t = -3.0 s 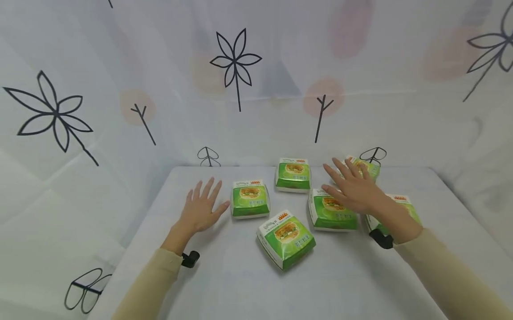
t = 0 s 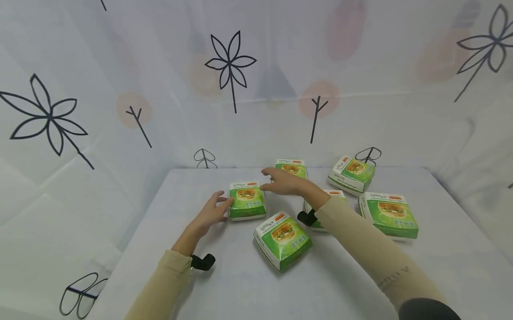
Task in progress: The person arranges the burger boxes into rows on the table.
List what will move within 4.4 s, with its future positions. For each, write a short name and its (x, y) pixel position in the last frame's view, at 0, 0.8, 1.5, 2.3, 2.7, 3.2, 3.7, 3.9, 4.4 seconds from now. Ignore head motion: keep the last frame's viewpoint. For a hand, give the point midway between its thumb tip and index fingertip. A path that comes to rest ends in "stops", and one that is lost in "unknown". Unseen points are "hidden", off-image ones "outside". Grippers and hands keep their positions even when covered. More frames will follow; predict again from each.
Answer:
right hand: (268, 179) (264, 186) (266, 185) (267, 188) (268, 193) (269, 193) (270, 195) (266, 185) (269, 184)

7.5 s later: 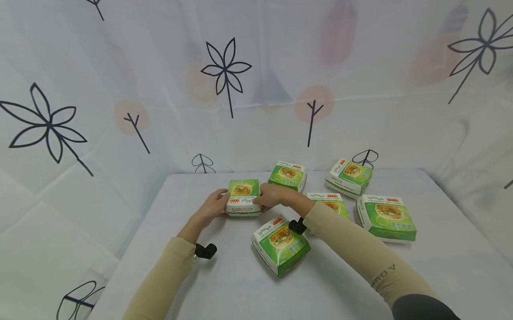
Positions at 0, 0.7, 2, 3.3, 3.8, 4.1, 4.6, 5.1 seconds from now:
green and white burger box: (244, 197) (242, 193) (240, 183) (238, 177) (238, 179) stops
left hand: (236, 192) (234, 187) (232, 178) stops
right hand: (263, 205) (261, 200) (258, 191) stops

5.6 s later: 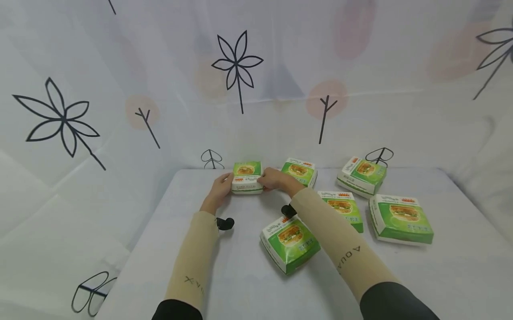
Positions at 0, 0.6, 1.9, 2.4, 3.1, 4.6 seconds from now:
left hand: (239, 173) (238, 173) (230, 172) (231, 177) (245, 192) (279, 229)
right hand: (267, 184) (267, 183) (271, 181) (278, 180) (295, 195) (313, 235)

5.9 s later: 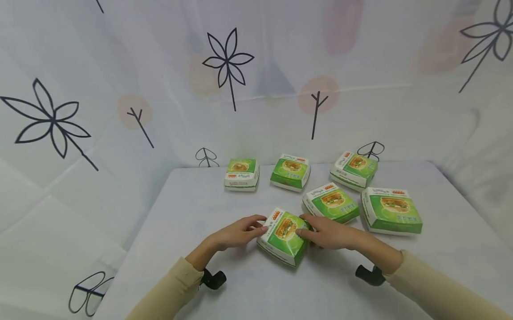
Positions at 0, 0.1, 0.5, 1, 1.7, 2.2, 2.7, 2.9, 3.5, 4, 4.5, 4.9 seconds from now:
right hand: (305, 227) (305, 226) (303, 224) (303, 225) (306, 234) (305, 230) (307, 230) (308, 229) (310, 225) (311, 226) (314, 235) (312, 234)

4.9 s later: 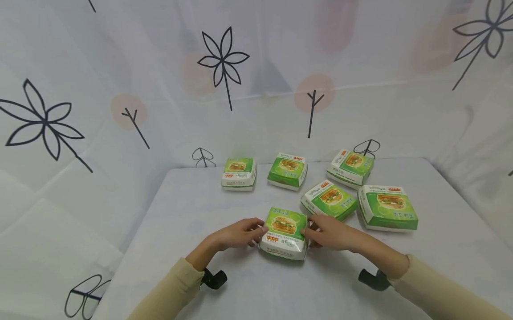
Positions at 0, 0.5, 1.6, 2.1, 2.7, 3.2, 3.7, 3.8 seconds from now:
green and white burger box: (285, 233) (285, 232) (284, 231) (280, 227) (265, 221) (248, 220) (236, 219) (234, 219)
left hand: (274, 229) (274, 231) (272, 222) (268, 217) (254, 210) (239, 210) (229, 209) (227, 209)
right hand: (310, 233) (309, 224) (306, 224) (301, 220) (288, 216) (272, 217) (260, 219) (258, 219)

